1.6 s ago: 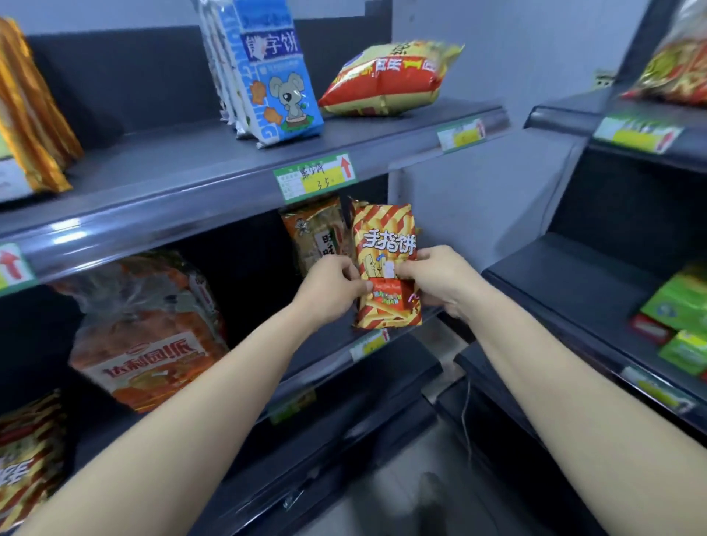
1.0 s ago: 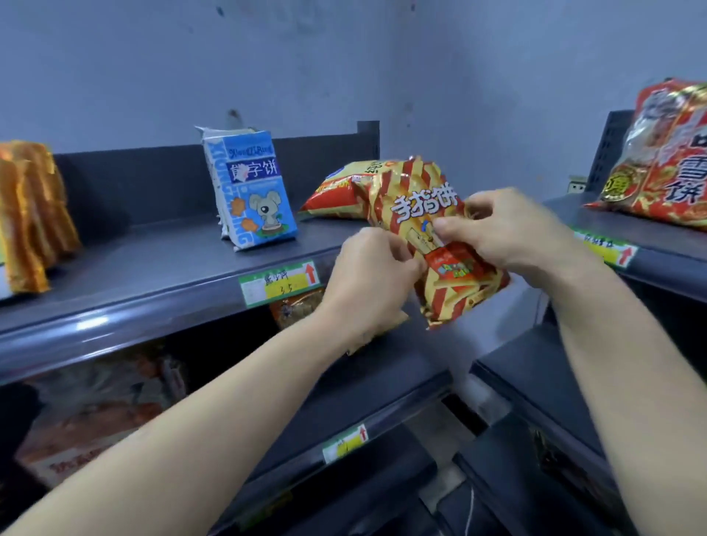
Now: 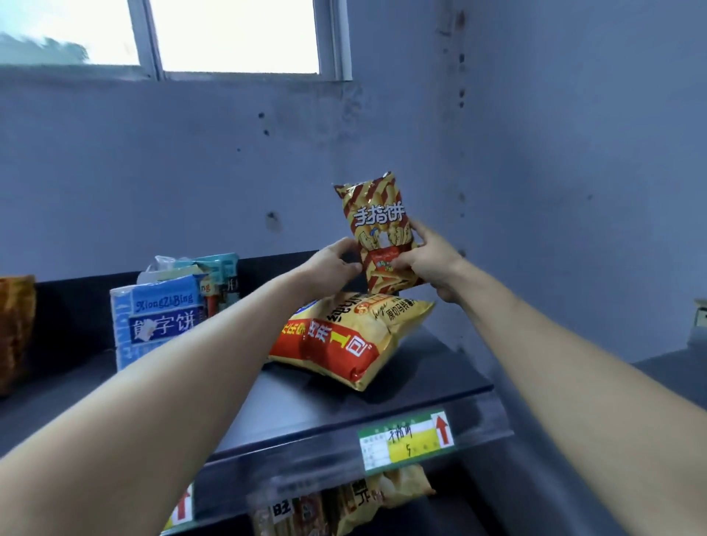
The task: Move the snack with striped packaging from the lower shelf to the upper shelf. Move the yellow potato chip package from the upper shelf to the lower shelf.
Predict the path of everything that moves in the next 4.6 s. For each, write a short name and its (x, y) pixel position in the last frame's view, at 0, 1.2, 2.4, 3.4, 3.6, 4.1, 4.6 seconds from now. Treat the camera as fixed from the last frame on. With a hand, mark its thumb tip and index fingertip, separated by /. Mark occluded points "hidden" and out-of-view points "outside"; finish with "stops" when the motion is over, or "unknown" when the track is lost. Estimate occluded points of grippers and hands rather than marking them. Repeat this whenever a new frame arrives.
red and gold striped biscuit bag: (379, 234) (345, 270) (317, 266) stops
left hand: (363, 264)/(367, 250) (338, 298)/(337, 288) outside outside outside outside outside
right hand: (392, 264)/(394, 221) (362, 300)/(361, 268) outside outside outside outside outside

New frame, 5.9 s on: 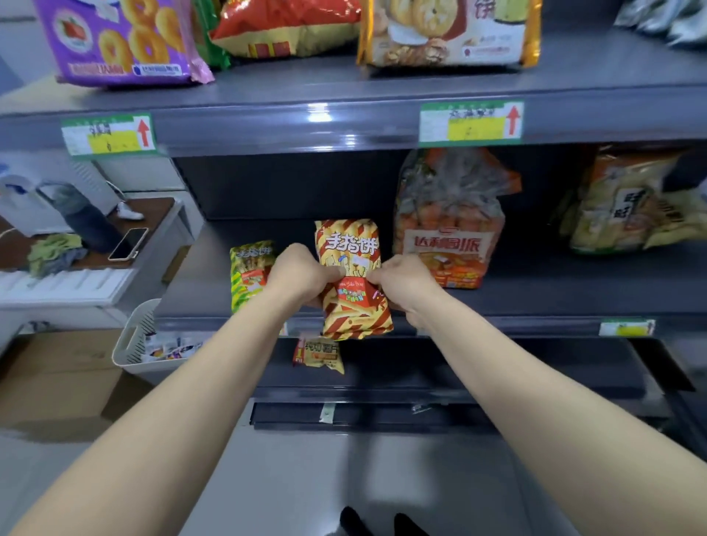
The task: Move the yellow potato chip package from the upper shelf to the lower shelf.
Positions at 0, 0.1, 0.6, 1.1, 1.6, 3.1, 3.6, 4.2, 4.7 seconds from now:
red and gold striped biscuit bag: (352, 277) (386, 287) outside outside outside outside stops
left hand: (348, 269)/(328, 280) (389, 280)/(365, 289) outside outside outside outside outside (253, 337)/(260, 335) (233, 270)/(226, 272)
right hand: (368, 275)/(370, 280) (410, 281)/(411, 287) outside outside outside outside outside (328, 294)/(317, 275) (270, 263)/(273, 254)

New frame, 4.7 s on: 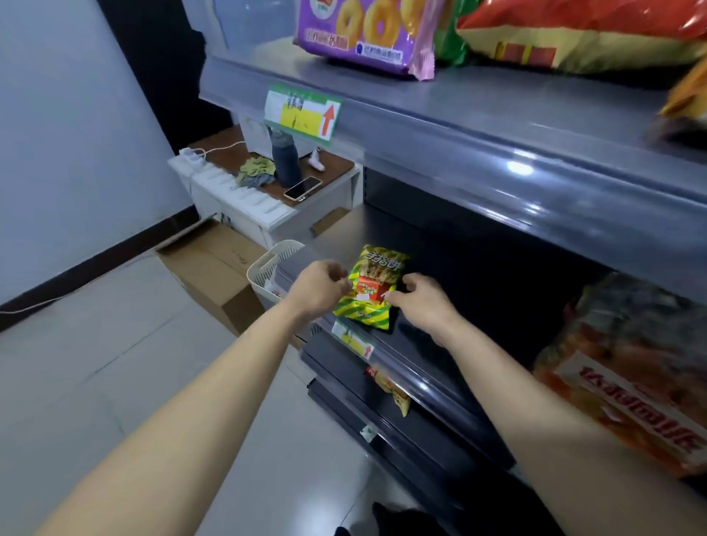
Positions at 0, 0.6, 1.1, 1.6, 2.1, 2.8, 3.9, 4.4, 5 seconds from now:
green and yellow striped biscuit bag: (371, 286) (354, 288) (343, 330) (632, 531) hidden hidden hidden hidden hidden
left hand: (351, 281)/(345, 276) (338, 277)/(332, 268) (306, 349)/(318, 326) outside unknown
right hand: (389, 294)/(399, 282) (353, 287)/(352, 285) (343, 342)/(337, 333) outside unknown

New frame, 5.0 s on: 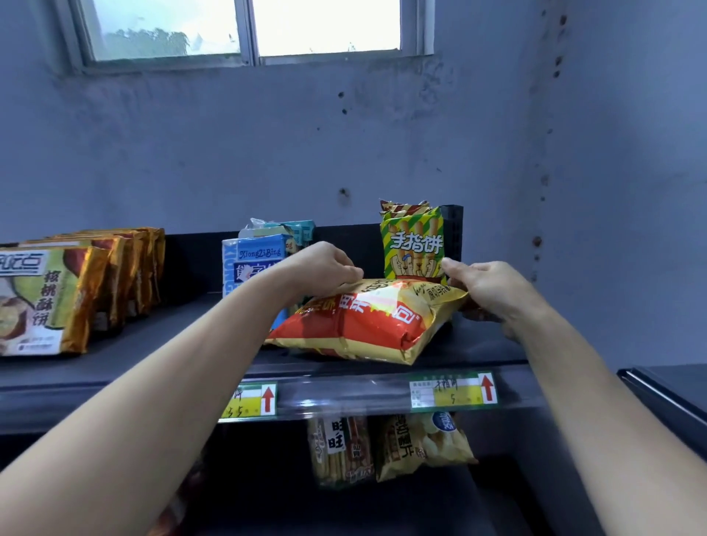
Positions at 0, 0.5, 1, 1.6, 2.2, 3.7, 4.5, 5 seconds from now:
yellow and red potato chip bag: (370, 319) (380, 309) (344, 315) outside outside outside outside outside
left hand: (366, 266)/(363, 272) (349, 249)/(353, 253) (292, 243)/(305, 228) (15, 414)/(63, 400) outside outside outside outside
right hand: (439, 259)/(444, 286) (427, 276)/(427, 289) (394, 318)/(390, 297) outside/(76, 493) outside outside outside outside

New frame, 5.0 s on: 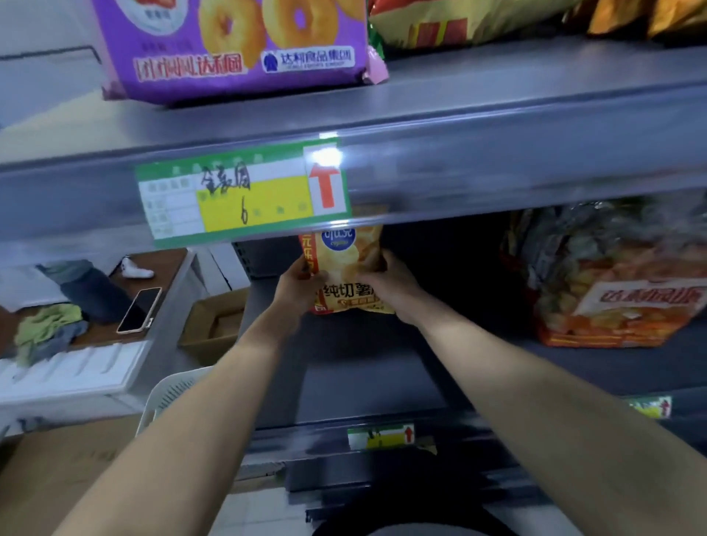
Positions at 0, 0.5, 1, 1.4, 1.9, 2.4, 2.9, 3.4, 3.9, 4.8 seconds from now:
yellow and red potato chip bag: (347, 265) (349, 276) (382, 285) stops
yellow and red potato chip bag: (470, 20) (470, 20) (470, 20) (470, 20) (470, 20) outside outside outside outside outside
left hand: (325, 279)/(328, 258) (312, 274)/(315, 269) (400, 319)/(396, 302) outside outside (486, 7)/outside (473, 5)/outside (466, 2)/outside outside unknown
right hand: (345, 273)/(360, 260) (363, 276)/(387, 249) (451, 316)/(437, 283) outside outside outside outside outside outside outside

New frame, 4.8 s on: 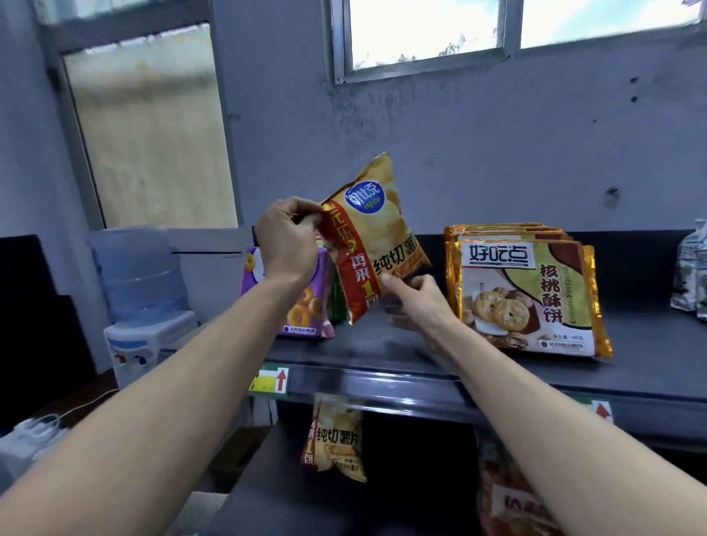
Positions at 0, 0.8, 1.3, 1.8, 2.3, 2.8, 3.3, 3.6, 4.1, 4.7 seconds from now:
yellow and red potato chip bag: (372, 238) (320, 332) (291, 466) (328, 462) (332, 453) (330, 455) (327, 467) (327, 467) (327, 467) hidden
left hand: (314, 209)/(325, 208) (250, 290)/(260, 317) (246, 476)/(238, 470) (293, 488)/(296, 444) (306, 459)/(307, 435) (302, 463)/(295, 449) (406, 495)/(400, 476) outside outside outside
right hand: (380, 276)/(401, 280) (343, 378)/(359, 332) (309, 532)/(335, 449) (316, 506)/(343, 466) (329, 483)/(344, 454) (344, 487)/(370, 459) (433, 521)/(436, 493) outside outside outside

